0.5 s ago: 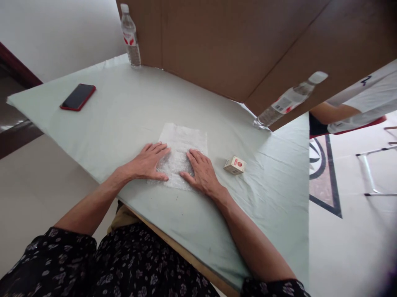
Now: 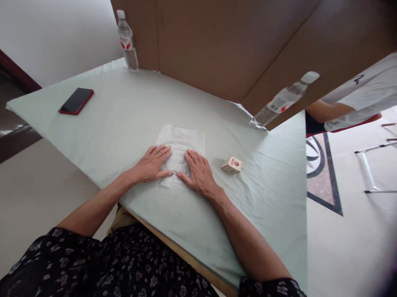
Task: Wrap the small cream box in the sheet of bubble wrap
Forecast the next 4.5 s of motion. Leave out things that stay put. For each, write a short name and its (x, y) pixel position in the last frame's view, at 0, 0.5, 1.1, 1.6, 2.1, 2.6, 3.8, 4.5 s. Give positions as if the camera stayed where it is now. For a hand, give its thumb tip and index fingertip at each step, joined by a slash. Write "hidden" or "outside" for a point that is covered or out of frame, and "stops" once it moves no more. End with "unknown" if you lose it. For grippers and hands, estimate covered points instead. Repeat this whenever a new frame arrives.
small cream box with red logo: (232, 166) (232, 166) (228, 166) (174, 156) (175, 157) (175, 157) (176, 156) (178, 153)
sheet of bubble wrap: (179, 157) (178, 157) (180, 158) (180, 158) (180, 158) (180, 158) (178, 158) (181, 147)
left hand: (172, 171)/(173, 152) (171, 176)/(172, 154) (171, 176)/(171, 151) (171, 176)/(171, 150) (170, 177)/(172, 149) (170, 177)/(172, 150) (162, 175)/(164, 178) (171, 161)/(171, 157)
right hand: (176, 172)/(182, 155) (177, 173)/(182, 155) (225, 166)/(231, 156) (178, 161)/(174, 148) (180, 165)/(178, 149) (179, 165)/(177, 149) (179, 165)/(179, 148) (185, 157)/(186, 159)

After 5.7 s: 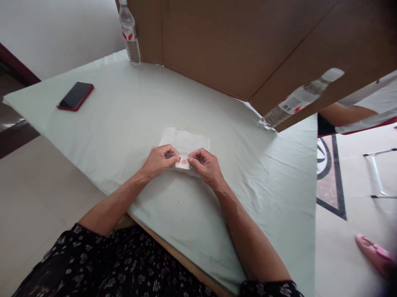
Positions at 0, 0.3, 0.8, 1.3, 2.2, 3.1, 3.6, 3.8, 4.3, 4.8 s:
sheet of bubble wrap: (184, 150) (183, 150) (182, 151) (182, 151) (187, 150) (194, 155) (193, 154) (192, 153) (186, 150) (185, 151)
left hand: (178, 158)/(177, 158) (180, 158)/(177, 158) (163, 156)/(164, 153) (164, 158)/(159, 156) (174, 157)/(169, 156) (180, 163)/(184, 162) (181, 163)/(184, 163) (182, 163)/(184, 164) (180, 165)/(187, 152) (181, 163)/(182, 159)
right hand: (189, 158)/(189, 159) (191, 159)/(187, 158) (177, 169)/(174, 159) (175, 165)/(173, 160) (176, 168)/(177, 165) (204, 169)/(209, 159) (197, 161)/(209, 145) (193, 157)/(204, 141) (187, 158)/(194, 143) (194, 163)/(190, 143)

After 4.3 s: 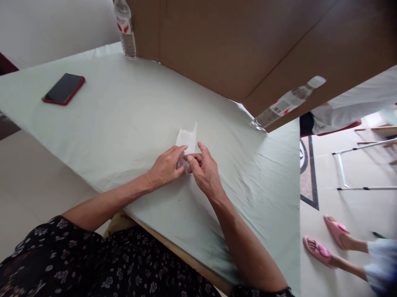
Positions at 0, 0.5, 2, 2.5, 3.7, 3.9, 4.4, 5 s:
sheet of bubble wrap: (187, 148) (186, 150) (186, 152) (186, 166) (185, 157) stops
left hand: (181, 164)/(188, 151) (182, 162)/(183, 157) (181, 161)/(180, 150) (183, 165)/(181, 160) (181, 157)/(178, 145) (180, 162)/(178, 148) (181, 163)/(179, 156) (181, 163)/(184, 152)
right hand: (189, 157)/(195, 142) (195, 161)/(191, 142) (187, 147)/(185, 146) (190, 165)/(183, 162) (185, 164)/(185, 148) (184, 166)/(192, 142) (184, 166)/(188, 148) (181, 166)/(180, 154)

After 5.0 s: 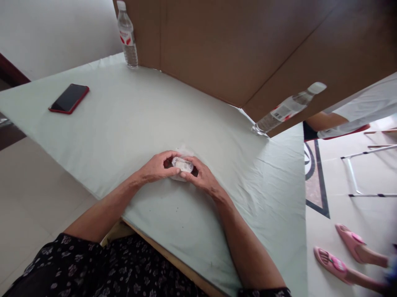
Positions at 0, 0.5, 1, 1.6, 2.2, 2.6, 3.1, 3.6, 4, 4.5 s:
left hand: (179, 170)/(183, 159) (179, 169)/(182, 164) (181, 167)/(181, 159) (179, 167)/(181, 147) (181, 167)/(179, 144) (181, 162)/(181, 155) (177, 158)/(179, 158) (176, 160)/(179, 159) (177, 159)/(179, 159) (177, 160)/(179, 156)
right hand: (180, 173)/(179, 161) (180, 172)/(180, 162) (180, 170)/(185, 150) (178, 167)/(192, 149) (183, 147)/(183, 153) (183, 149)/(189, 152) (181, 158)/(180, 161) (181, 161)/(178, 163) (185, 164)/(183, 157) (178, 171)/(179, 152)

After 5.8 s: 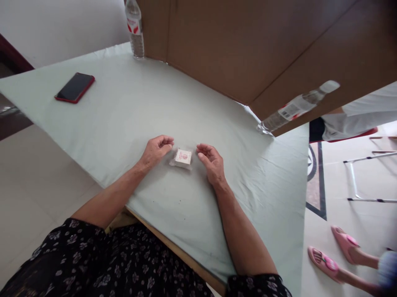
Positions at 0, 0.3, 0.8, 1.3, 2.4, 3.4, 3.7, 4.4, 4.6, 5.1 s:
small cream box with red logo: (183, 158) (183, 158) (183, 158) (180, 154) (177, 162) (184, 155) (184, 155) (184, 155) (184, 155) (215, 157)
sheet of bubble wrap: (182, 159) (182, 159) (182, 159) (181, 156) (185, 153) (192, 152) (191, 149) (187, 153) (186, 157) (186, 158)
left hand: (172, 146)/(173, 142) (173, 146)/(174, 143) (175, 152)/(178, 146) (177, 159)/(181, 145) (180, 145)/(183, 145) (173, 149)/(170, 153) (158, 141)/(159, 140) (173, 149)/(174, 149) (171, 158)/(177, 153) (176, 174)/(181, 150)
right hand: (198, 153)/(198, 146) (199, 152)/(198, 147) (197, 154)/(196, 153) (185, 154)/(182, 156) (206, 116)/(202, 117) (206, 146)/(207, 153) (215, 144)/(214, 145) (188, 186)/(181, 180) (193, 172)/(189, 171) (215, 164)/(218, 149)

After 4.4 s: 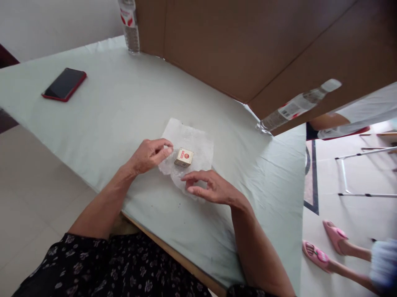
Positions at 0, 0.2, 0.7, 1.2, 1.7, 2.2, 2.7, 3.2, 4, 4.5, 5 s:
small cream box with red logo: (184, 158) (184, 158) (216, 159) (233, 169) (233, 169) (233, 169) (233, 169) (203, 160) (185, 156) stops
sheet of bubble wrap: (186, 154) (185, 159) (185, 159) (184, 156) (182, 156) (181, 156) (181, 156) (181, 156) (181, 156) (184, 154) (186, 144)
left hand: (172, 150)/(173, 150) (170, 159)/(176, 154) (175, 176)/(180, 150) (178, 175)/(179, 148) (176, 166)/(174, 145) (168, 164)/(175, 145) (174, 173)/(183, 153) (168, 164)/(180, 144) (167, 164)/(180, 145) (171, 163)/(179, 145) (181, 154)/(176, 153)
right hand: (188, 190)/(181, 182) (193, 175)/(189, 173) (215, 165)/(218, 149) (202, 171)/(203, 156) (187, 167)/(190, 153) unknown

